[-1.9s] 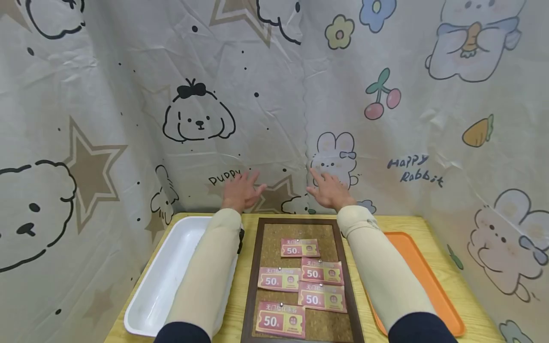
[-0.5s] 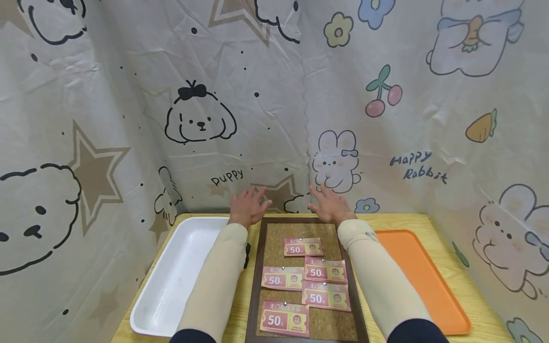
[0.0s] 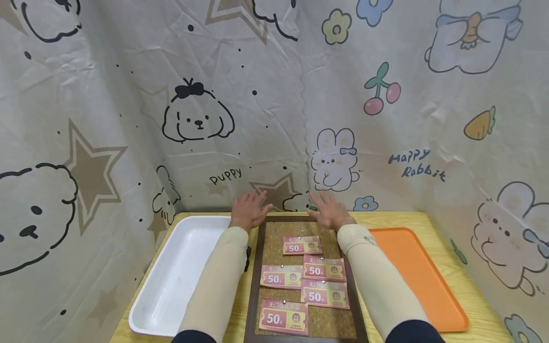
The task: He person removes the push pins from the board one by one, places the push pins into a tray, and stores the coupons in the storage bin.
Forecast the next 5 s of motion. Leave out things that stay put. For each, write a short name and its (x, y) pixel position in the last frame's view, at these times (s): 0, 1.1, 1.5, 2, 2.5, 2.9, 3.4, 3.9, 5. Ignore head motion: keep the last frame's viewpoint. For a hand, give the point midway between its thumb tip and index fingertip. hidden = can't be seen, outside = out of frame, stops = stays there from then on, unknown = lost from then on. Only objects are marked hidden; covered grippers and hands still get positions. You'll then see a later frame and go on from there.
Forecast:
left hand: (269, 197) (272, 214) (275, 217) (277, 223) (282, 228) (284, 233) (287, 237) (288, 239) (288, 243)
right hand: (308, 200) (305, 215) (303, 217) (302, 220) (302, 225) (301, 228) (300, 230) (299, 234) (298, 235)

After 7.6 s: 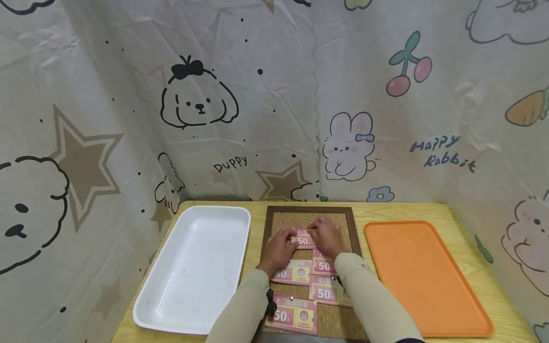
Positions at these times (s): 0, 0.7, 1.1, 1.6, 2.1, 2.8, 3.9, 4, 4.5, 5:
pink and yellow coupon: (309, 239) (309, 239) (309, 239) (309, 239) (309, 238) (308, 238) (305, 237) (305, 236) (302, 233) (299, 230)
small metal push pin: (309, 230) (309, 230) (309, 229) (308, 228) (309, 227) (308, 228) (312, 226) (312, 226) (315, 223) (317, 221)
left hand: (296, 236) (296, 236) (296, 235) (296, 235) (296, 235) (295, 233) (291, 230) (290, 230) (287, 227) (282, 225)
right hand: (307, 228) (307, 228) (307, 228) (307, 228) (306, 228) (306, 228) (311, 225) (311, 226) (313, 223) (316, 220)

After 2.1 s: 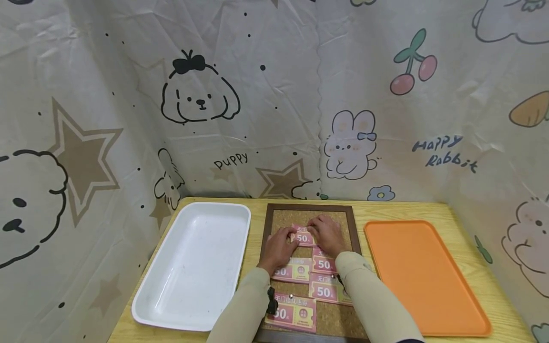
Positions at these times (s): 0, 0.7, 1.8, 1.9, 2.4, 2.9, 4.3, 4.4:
pink and yellow coupon: (309, 236) (308, 237) (306, 235) (306, 235) (303, 231) (299, 228) (279, 211) (276, 212)
small metal push pin: (309, 226) (309, 226) (313, 224) (313, 224) (315, 222) (318, 219) (328, 220) (329, 221)
left hand: (296, 233) (295, 231) (291, 229) (291, 228) (287, 225) (282, 223) (262, 208) (259, 208)
right hand: (307, 226) (307, 226) (311, 224) (311, 224) (314, 222) (317, 219) (327, 220) (328, 219)

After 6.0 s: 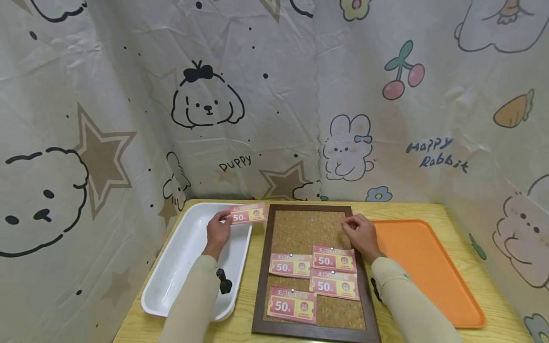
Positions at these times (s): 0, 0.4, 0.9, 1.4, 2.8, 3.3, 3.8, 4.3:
pink and yellow coupon: (247, 214) (242, 215) (233, 220) (228, 223) (226, 230) (227, 232) stops
small metal push pin: (343, 222) (346, 223) (349, 223) (358, 225) (377, 236) (379, 238) (378, 239) hidden
left hand: (231, 213) (226, 215) (217, 221) (213, 224) (210, 231) (211, 234) (209, 233) (205, 224)
right hand: (341, 222) (344, 223) (349, 223) (357, 224) (375, 235) stops

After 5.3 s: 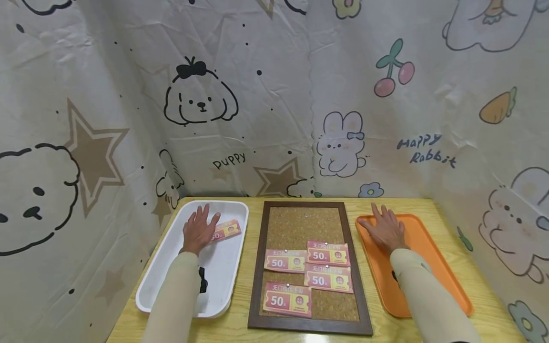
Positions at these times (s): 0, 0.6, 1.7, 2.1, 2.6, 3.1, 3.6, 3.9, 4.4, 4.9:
left hand: (214, 208) (227, 204) unknown
right hand: (363, 210) (355, 209) (338, 210) unknown

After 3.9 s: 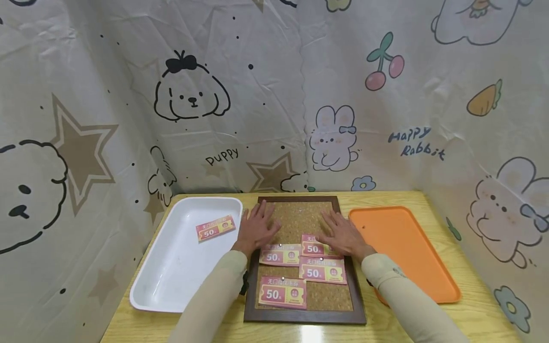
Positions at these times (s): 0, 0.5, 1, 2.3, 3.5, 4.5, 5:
left hand: (277, 212) (284, 219) (293, 227) (306, 240) stops
right hand: (317, 223) (317, 227) (317, 230) (318, 234) stops

